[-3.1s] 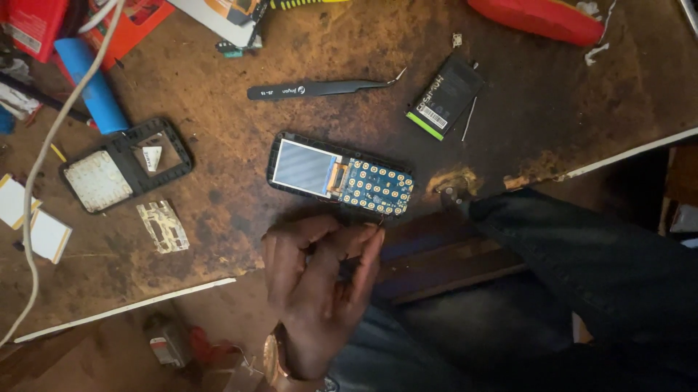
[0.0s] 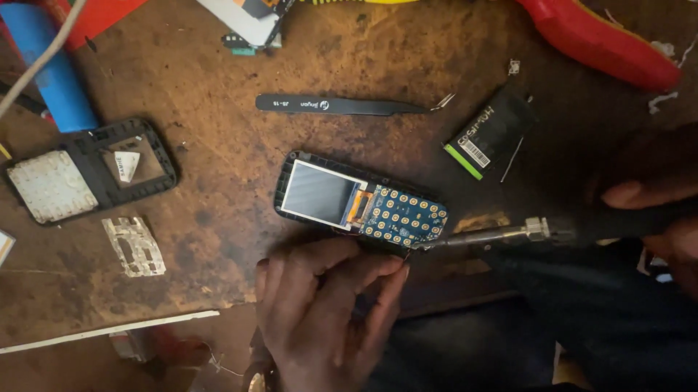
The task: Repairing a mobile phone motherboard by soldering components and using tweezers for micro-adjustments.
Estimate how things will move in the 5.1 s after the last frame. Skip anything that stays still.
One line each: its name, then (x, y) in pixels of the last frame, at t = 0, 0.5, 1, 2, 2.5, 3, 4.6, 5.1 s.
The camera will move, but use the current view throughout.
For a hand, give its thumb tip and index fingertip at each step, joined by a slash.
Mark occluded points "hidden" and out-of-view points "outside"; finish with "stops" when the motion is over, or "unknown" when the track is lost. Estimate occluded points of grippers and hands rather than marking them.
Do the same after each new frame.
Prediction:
soldering iron with dark handle: hidden hidden (565, 250) (634, 254) outside outside outside outside
tiny wired phone component: (407, 256) (407, 258) (407, 258) (406, 266) outside hidden outside hidden
left hand: (401, 261)/(389, 260) (399, 263)/(392, 260) (397, 262)/(391, 263) (399, 268)/(390, 270) outside outside outside outside

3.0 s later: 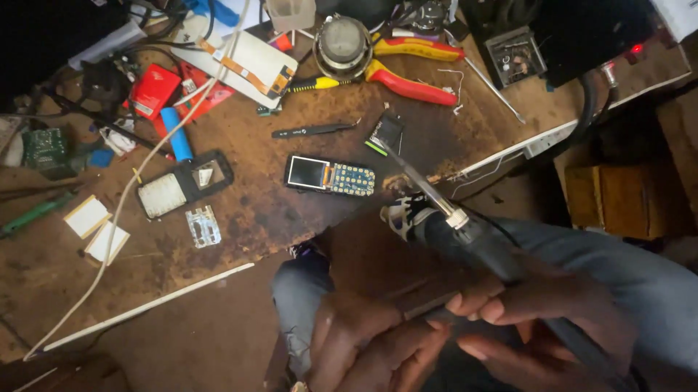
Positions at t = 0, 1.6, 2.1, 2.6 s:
soldering iron with dark handle: (480, 242) (505, 210) (500, 210) hidden
opened phone with screen and blue circuit board: (329, 175) (329, 175) (329, 175) (357, 153)
left hand: (430, 315)/(428, 321) (450, 321)/(445, 326) (438, 305)/(432, 301) (391, 222)/(390, 221)
right hand: (462, 340)/(486, 310) (498, 304)/(540, 290) (523, 305)/(554, 297) unknown

